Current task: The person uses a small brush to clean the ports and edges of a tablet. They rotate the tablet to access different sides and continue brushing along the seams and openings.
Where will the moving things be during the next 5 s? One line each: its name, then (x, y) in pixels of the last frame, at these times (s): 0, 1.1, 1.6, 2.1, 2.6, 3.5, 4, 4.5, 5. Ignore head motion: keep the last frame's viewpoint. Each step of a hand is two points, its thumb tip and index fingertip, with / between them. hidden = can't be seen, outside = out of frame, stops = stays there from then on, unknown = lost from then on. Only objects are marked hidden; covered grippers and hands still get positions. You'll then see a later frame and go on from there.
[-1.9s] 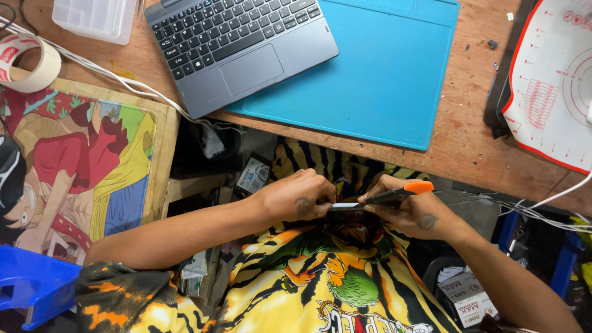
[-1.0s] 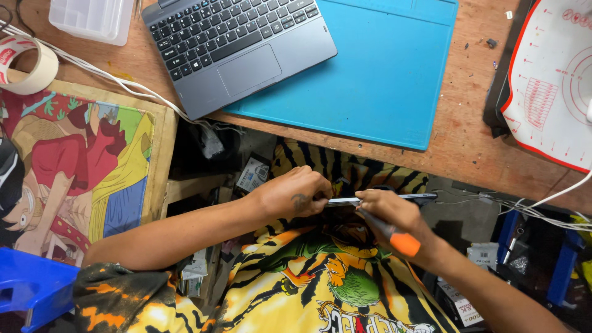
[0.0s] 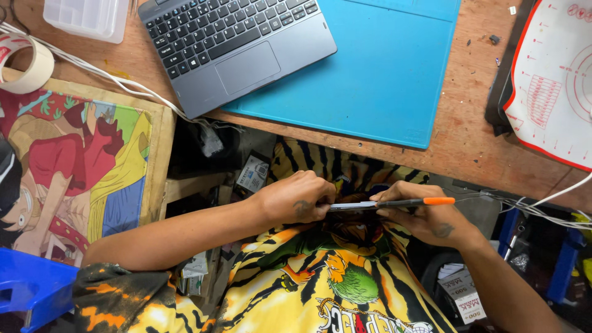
thin dark tablet: (357, 209) (360, 211) (370, 209) (370, 205) (370, 209) stops
black and orange utility knife: (413, 202) (396, 170) (424, 214) (404, 247) (418, 220) (422, 225) (424, 235) (430, 205) (449, 213)
left hand: (325, 207)/(326, 207) (328, 209)/(333, 205) (354, 206)/(373, 200) (355, 203)/(364, 199) (357, 204)/(359, 202) stops
right hand: (382, 214)/(380, 202) (381, 203)/(387, 199) (393, 218)/(391, 203) (391, 226)/(389, 212) (388, 218)/(390, 208) (398, 221)/(397, 209) (397, 221)/(397, 209) (405, 215)/(403, 206) (413, 217)/(413, 207)

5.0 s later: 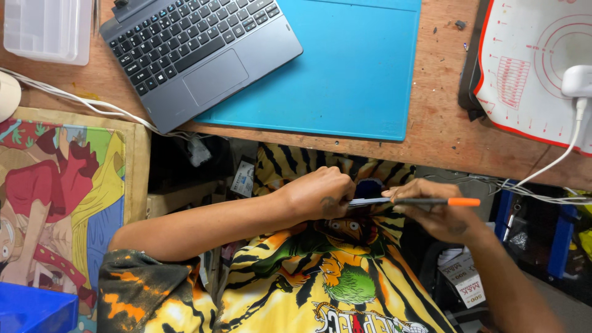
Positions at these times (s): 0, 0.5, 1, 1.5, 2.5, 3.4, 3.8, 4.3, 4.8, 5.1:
black and orange utility knife: (433, 202) (432, 193) (418, 232) (431, 203) (415, 243) (430, 206) (414, 207) (433, 210) (436, 199) (434, 195)
left hand: (341, 205)/(342, 202) (341, 205)/(343, 203) (340, 200)/(340, 198) (341, 202)/(341, 201) (341, 204)/(339, 201) (365, 202)/(374, 198) stops
right hand: (398, 209)/(398, 200) (402, 207)/(398, 198) (397, 214)/(395, 202) (397, 209)/(398, 200) (391, 223)/(396, 210) (398, 210)/(399, 200) (390, 208)/(389, 198) (397, 210)/(397, 200) (404, 209)/(405, 198) (400, 207)/(401, 198)

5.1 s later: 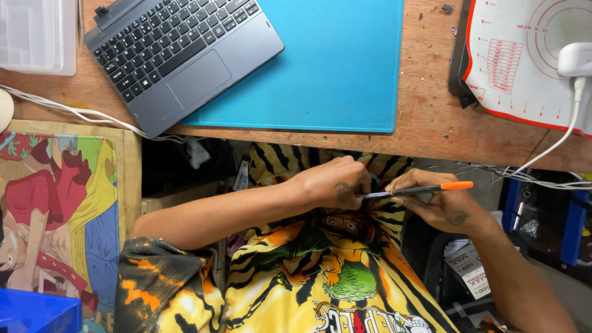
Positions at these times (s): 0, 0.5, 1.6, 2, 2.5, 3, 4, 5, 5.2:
thin dark tablet: (357, 207) (359, 207) (366, 202) (365, 202) (364, 198) (371, 204) (377, 211) (367, 197) (366, 199)
black and orange utility knife: (429, 189) (417, 236) (463, 186) (462, 186) (446, 226) (465, 221) (492, 211) (462, 193) (460, 191)
left hand: (357, 202)/(364, 196) (356, 200)/(362, 195) (354, 200)/(356, 194) (354, 200)/(357, 195) (353, 193)/(356, 190) (379, 195)/(383, 192) (343, 215)/(367, 196) (338, 197)/(356, 173) (339, 201)/(355, 182)
right hand: (395, 203)/(395, 194) (393, 214)/(394, 204) (425, 199)/(422, 189) (424, 199)/(421, 189) (418, 204)/(420, 196) (425, 206)/(432, 201) (442, 216)/(441, 210) (426, 208)/(432, 204) (425, 210)/(433, 204)

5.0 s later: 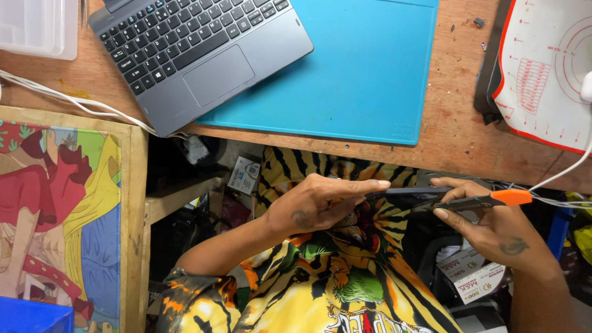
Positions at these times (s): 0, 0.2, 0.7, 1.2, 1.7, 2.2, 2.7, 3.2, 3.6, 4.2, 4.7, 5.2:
thin dark tablet: (384, 202) (382, 203) (372, 217) (369, 215) (366, 214) (372, 207) (376, 205) (374, 202) (373, 204) (373, 196) stops
black and orange utility knife: (475, 202) (473, 200) (476, 215) (465, 205) (426, 268) (472, 214) (476, 202) (439, 259) (463, 192) (490, 208) (480, 206) (500, 196)
left hand: (360, 202)/(384, 179) (359, 205)/(380, 187) (362, 217)/(380, 203) (360, 215)/(378, 200) (360, 212)/(376, 198) (347, 208)/(366, 194) (345, 206)/(364, 194) (339, 203)/(358, 192) (339, 205)/(356, 192) (330, 198)/(347, 185) (319, 208)/(343, 196) (315, 209)/(335, 198)
right hand: (438, 215)/(443, 210) (437, 217)/(444, 211) (411, 226)/(417, 209) (403, 219)/(404, 204) (390, 233)/(399, 219) (412, 219)/(413, 205) (418, 211)/(420, 199) (404, 229)/(414, 215) (411, 209)/(413, 199) (432, 207)/(437, 193) (430, 202)/(433, 191) (444, 205)/(444, 193)

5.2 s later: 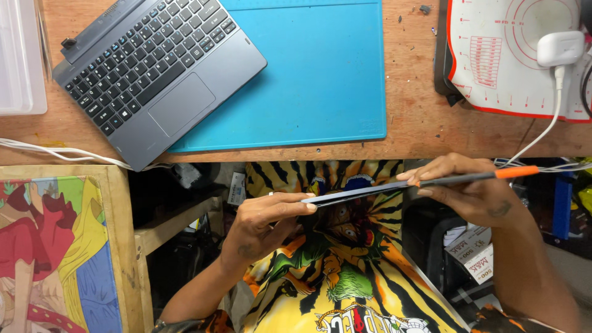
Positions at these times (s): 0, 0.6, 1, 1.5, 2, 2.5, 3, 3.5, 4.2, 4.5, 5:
thin dark tablet: (352, 198) (350, 195) (350, 197) (350, 200) (348, 198) (347, 201) (340, 198) (302, 205) (307, 203) (324, 207) (335, 215)
black and orange utility knife: (474, 177) (478, 194) (478, 186) (464, 163) (451, 231) (451, 162) (463, 165) (407, 187) (394, 202) (412, 205) (411, 204)
left hand: (296, 220)/(311, 207) (289, 211)/(304, 206) (289, 213)/(303, 208) (286, 214)/(300, 210) (284, 215)/(300, 210) (284, 216)/(298, 213) (274, 206)/(287, 204) (242, 213)/(239, 208) (244, 204)/(241, 200) (275, 205)/(277, 199) (319, 208)/(325, 194)
right hand: (423, 194)/(420, 183) (424, 190)/(426, 181) (423, 193)/(422, 182) (422, 193)/(415, 182) (424, 213)/(415, 193) (417, 194)/(419, 189) (415, 189)/(416, 181) (378, 200)/(379, 193) (359, 209)/(361, 202) (373, 213)/(375, 205) (376, 216)/(377, 208)

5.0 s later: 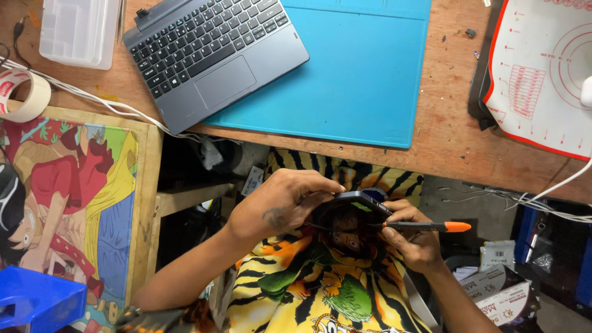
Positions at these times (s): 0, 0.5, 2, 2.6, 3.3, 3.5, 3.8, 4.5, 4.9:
black and orange utility knife: (425, 227) (420, 229) (427, 221) (427, 224) (445, 214) (444, 210) (422, 206) (419, 257) (435, 210)
left hand: (335, 199)/(343, 187) (333, 201)/(371, 183) (326, 220)/(348, 208) (328, 219)/(348, 206) (351, 213)/(366, 206) (352, 215)/(371, 209) (357, 215)/(372, 209) (350, 213)/(364, 205) (340, 206)/(355, 196)
right hand: (387, 231)/(390, 223) (381, 234)/(384, 228) (371, 225)/(378, 211) (371, 226)/(380, 212) (390, 223)/(388, 209) (391, 223)/(388, 208) (391, 227)/(391, 208) (386, 235)/(381, 217) (387, 222)/(391, 211)

